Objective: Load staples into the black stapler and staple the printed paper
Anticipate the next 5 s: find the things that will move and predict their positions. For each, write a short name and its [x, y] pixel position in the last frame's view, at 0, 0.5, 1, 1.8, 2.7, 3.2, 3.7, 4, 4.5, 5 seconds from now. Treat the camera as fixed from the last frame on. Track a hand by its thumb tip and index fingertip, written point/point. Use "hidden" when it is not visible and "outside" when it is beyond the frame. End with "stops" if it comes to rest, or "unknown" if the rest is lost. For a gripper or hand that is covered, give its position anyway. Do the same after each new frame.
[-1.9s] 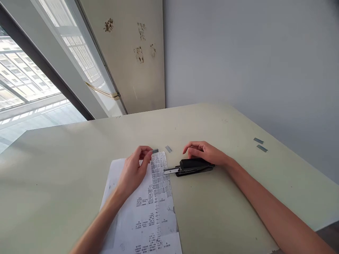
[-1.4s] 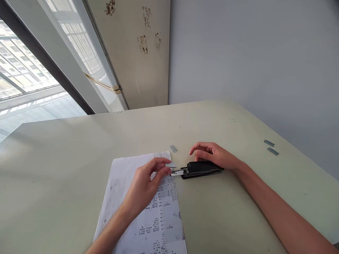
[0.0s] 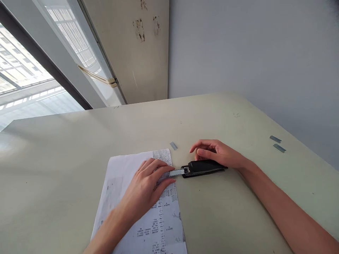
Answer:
black stapler: [203, 168] [200, 175] [197, 184] [193, 188] [194, 195] [187, 195] [185, 194] [184, 195] [184, 194] [205, 185]
printed paper sheets: [140, 205] [140, 205] [140, 205] [138, 220] [139, 237] stops
strip of staples: [177, 172] [185, 190] hidden hidden hidden hidden hidden hidden hidden hidden
left hand: [172, 178]/[176, 169] [182, 191]/[181, 193] [185, 190]/[177, 185] [139, 156]/[134, 162] [156, 197]/[157, 193] [179, 235]/[185, 206] [180, 235]/[186, 207] stops
right hand: [194, 151]/[191, 155] [201, 144]/[187, 157] [202, 151]/[181, 165] [187, 186]/[190, 185] [183, 164]/[182, 164] [165, 167]/[165, 160] [166, 168]/[165, 164] [165, 168]/[165, 163] [165, 168]/[165, 166] [164, 174]/[163, 160]

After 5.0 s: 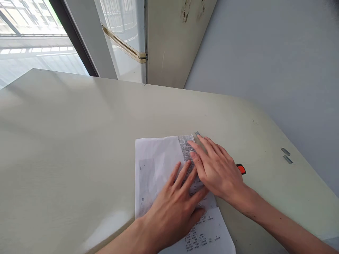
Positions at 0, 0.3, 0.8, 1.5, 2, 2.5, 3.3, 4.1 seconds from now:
black stapler: [233, 170] [232, 169] [219, 175] [224, 150] [224, 152] [221, 151] [227, 162] [232, 168]
left hand: [201, 208]/[211, 186] [200, 207]/[209, 186] [190, 210]/[202, 187] [155, 181]/[166, 156] [172, 159]/[181, 143] [201, 145]/[202, 139] [198, 134]/[208, 142] [205, 151]/[202, 144]
right hand: [193, 154]/[188, 142] [190, 154]/[185, 140] [224, 181]/[214, 168] [226, 154]/[219, 145] [243, 139]/[225, 141] [242, 137]/[226, 137] [232, 152]/[216, 154] [236, 160]/[213, 153]

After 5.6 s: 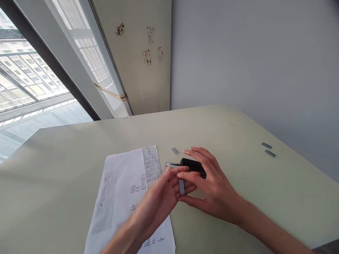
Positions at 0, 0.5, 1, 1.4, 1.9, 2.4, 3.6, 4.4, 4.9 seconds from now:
black stapler: [194, 168] [194, 168] [194, 168] [194, 169] [194, 169] [193, 166] [144, 138] stops
strip of staples: [182, 187] [252, 152] [256, 154] [259, 156] stops
left hand: [170, 166]/[191, 167] [164, 164]/[171, 171] [165, 172]/[166, 162] [175, 183]/[177, 165] [178, 188]/[183, 168] [133, 182]/[133, 160] [131, 191]/[131, 169] [121, 151]/[121, 145] [117, 152]/[121, 146]
right hand: [180, 192]/[179, 177] [250, 157]/[251, 152] [241, 157]/[236, 147] [200, 150]/[190, 157] [194, 153]/[190, 165] [192, 170]/[192, 164] [141, 142]/[144, 138] [189, 146]/[189, 147] [190, 149]/[191, 151]

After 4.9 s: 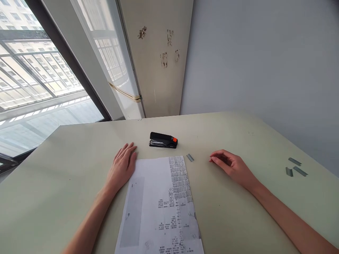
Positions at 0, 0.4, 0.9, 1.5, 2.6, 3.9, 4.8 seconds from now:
black stapler: [163, 140] [163, 140] [163, 140] [163, 140] [163, 140] [211, 170] [210, 170]
strip of staples: [190, 157] [190, 157] [190, 157] [190, 157] [161, 173] [156, 169] [166, 181]
left hand: [136, 154]/[138, 148] [137, 155]/[137, 149] [136, 153]/[137, 148] [134, 154]/[135, 148] [156, 171]/[162, 175] [157, 170]/[157, 169] [168, 183]/[170, 178]
right hand: [213, 158]/[211, 159] [212, 157]/[210, 159] [211, 156]/[209, 159] [195, 156]/[195, 155] [158, 173]/[154, 175] [212, 173]/[210, 169] [221, 154]/[211, 155]

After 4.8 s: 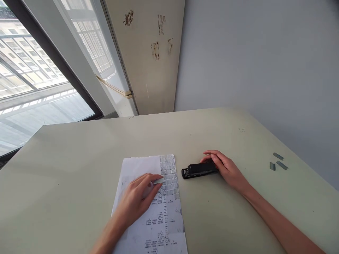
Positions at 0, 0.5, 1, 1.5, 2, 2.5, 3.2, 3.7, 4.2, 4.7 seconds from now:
strip of staples: [158, 181] [185, 188] [188, 184] [190, 180] [181, 180] [171, 180] [177, 177] [178, 177] [179, 179] hidden
left hand: [159, 185]/[162, 179] [186, 191]/[190, 188] [190, 186]/[192, 184] [190, 180]/[192, 181] [175, 186]/[179, 184] [167, 182]/[175, 179] [179, 179]/[181, 176] [179, 180]/[179, 175] [178, 181]/[179, 181] [192, 173]/[188, 165]

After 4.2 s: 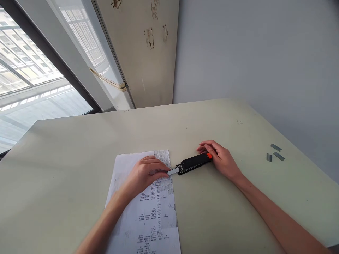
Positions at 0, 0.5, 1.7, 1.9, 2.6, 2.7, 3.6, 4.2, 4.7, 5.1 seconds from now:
black stapler: [194, 163] [195, 163] [196, 168] [201, 169] [202, 174] [202, 174] [190, 177] [190, 178] [190, 182] [191, 184]
printed paper sheets: [141, 203] [141, 203] [150, 209] [160, 200] [161, 202] [162, 205] stops
left hand: [170, 173]/[172, 173] [185, 166]/[182, 158] [163, 152]/[158, 155] [171, 146]/[166, 151] [170, 153]/[171, 153] [175, 176]/[177, 172] unknown
right hand: [206, 143]/[200, 146] [206, 144]/[199, 147] [204, 154]/[195, 158] [206, 156]/[195, 159] [208, 158]/[197, 157] [207, 157]/[196, 156] [176, 163]/[172, 157] [177, 166]/[172, 157] [177, 170]/[172, 161] [177, 172]/[172, 162]

